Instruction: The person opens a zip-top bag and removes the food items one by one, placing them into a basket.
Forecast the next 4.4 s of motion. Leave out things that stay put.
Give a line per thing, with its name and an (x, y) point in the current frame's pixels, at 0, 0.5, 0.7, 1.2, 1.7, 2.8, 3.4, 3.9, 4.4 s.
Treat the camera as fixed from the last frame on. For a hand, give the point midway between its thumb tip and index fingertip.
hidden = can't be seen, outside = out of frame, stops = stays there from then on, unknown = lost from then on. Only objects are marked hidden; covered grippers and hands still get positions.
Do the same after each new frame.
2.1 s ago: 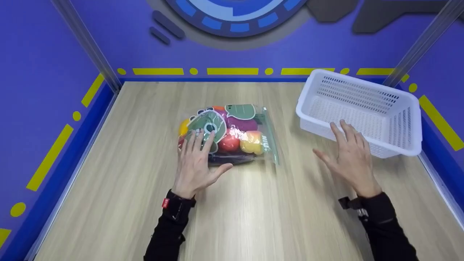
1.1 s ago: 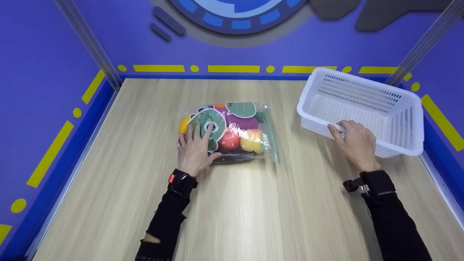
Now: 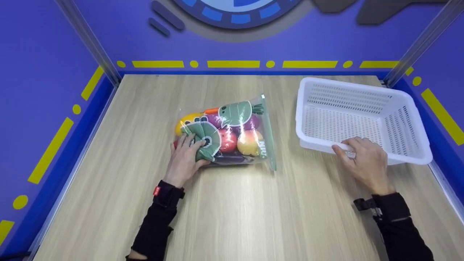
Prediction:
clear zip-top bag with green dinosaur print: (226, 134) (220, 139) (216, 141) (212, 142) (211, 144) (210, 142) (214, 142) stops
white plastic basket: (360, 122) (355, 128) (351, 130) (348, 134) stops
purple sweet potato: (235, 124) (228, 129) (224, 130) (221, 132) (222, 133) (222, 133) (227, 131) (218, 126) (235, 141)
dark eggplant: (230, 159) (221, 164) (217, 165) (214, 167) (219, 168) hidden (191, 166) hidden hidden
orange carrot with green top: (213, 111) (207, 114) (203, 115) (199, 115) (204, 114) (204, 114) hidden hidden hidden
left hand: (209, 155) (199, 158) (194, 159) (190, 159) (218, 161) (241, 168) (242, 165) (226, 154) (198, 145)
right hand: (341, 149) (338, 160) (336, 165) (331, 166) (270, 179) (258, 173) (255, 165) (259, 148) (279, 139)

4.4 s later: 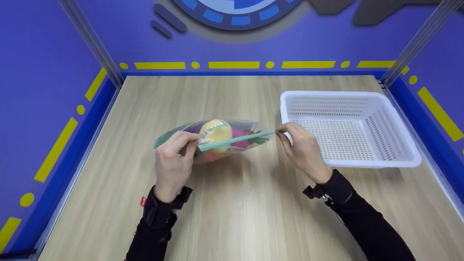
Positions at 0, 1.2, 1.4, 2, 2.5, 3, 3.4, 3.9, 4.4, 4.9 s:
clear zip-top bag with green dinosaur print: (218, 141) (235, 146) (235, 145) (238, 145) stops
purple sweet potato: (238, 138) (251, 145) (250, 144) (253, 148) stops
left hand: (202, 141) (196, 121) (191, 111) (247, 116) (295, 117) (303, 116) (289, 113) (255, 110) (222, 107) (194, 107)
right hand: (280, 136) (299, 116) (298, 115) (302, 114) (306, 118) (306, 115) (308, 113) (309, 114) stops

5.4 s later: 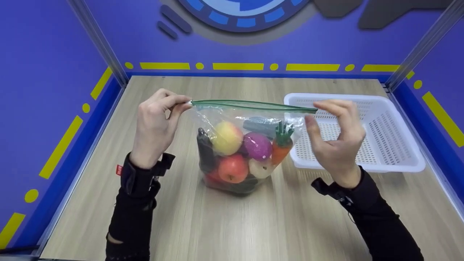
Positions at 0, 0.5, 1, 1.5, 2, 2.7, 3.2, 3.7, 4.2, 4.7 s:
purple sweet potato: (257, 146) (257, 146) (257, 146) (257, 146) (257, 146) (257, 146) (262, 160) (255, 146) (255, 140) (262, 126)
left hand: (194, 104) (194, 106) (224, 104) (230, 118) (229, 118) (240, 112) (239, 113) (233, 107) (233, 105) (228, 102)
right hand: (311, 112) (255, 115) (250, 123) (249, 133) (260, 148) (264, 143) (265, 165) (262, 146) (262, 140) (267, 124)

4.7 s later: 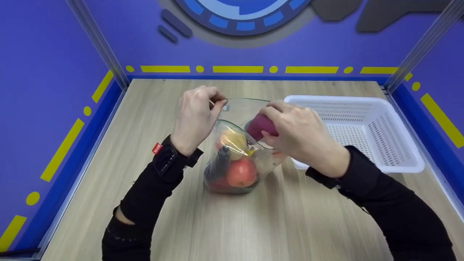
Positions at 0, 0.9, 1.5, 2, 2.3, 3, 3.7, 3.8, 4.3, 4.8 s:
purple sweet potato: (262, 128) (336, 101) (354, 102) (337, 119) (334, 126) (336, 136) (337, 144) stops
left hand: (228, 104) (220, 102) (219, 103) (220, 103) (221, 104) (222, 104) (224, 105) stops
right hand: (267, 126) (364, 98) (376, 97) (351, 113) (345, 122) (348, 139) (344, 116) (339, 111) (295, 121) (250, 130)

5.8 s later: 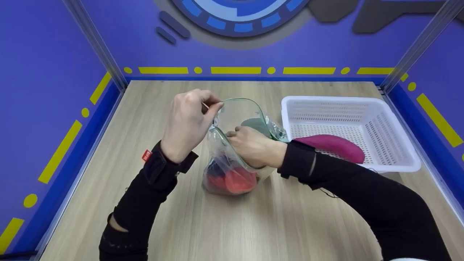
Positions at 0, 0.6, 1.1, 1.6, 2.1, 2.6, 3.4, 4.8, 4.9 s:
dark eggplant: (219, 165) (240, 143) (284, 141) (336, 134) (330, 125) (317, 121) (315, 126) (322, 125) (322, 125)
right hand: (239, 154) (256, 145) (294, 147) (344, 139) (337, 130) (322, 126) (321, 129) (259, 145) (262, 145)

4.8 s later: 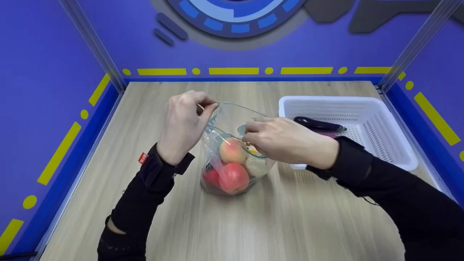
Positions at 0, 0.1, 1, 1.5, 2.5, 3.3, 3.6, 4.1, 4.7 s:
orange carrot with green top: hidden hidden hidden (249, 139) (325, 135) (334, 144) (323, 149) (324, 154) (324, 155)
right hand: (255, 145) (259, 145) (267, 152) (273, 143) (343, 147) (351, 150) (335, 155) (335, 160) (319, 140)

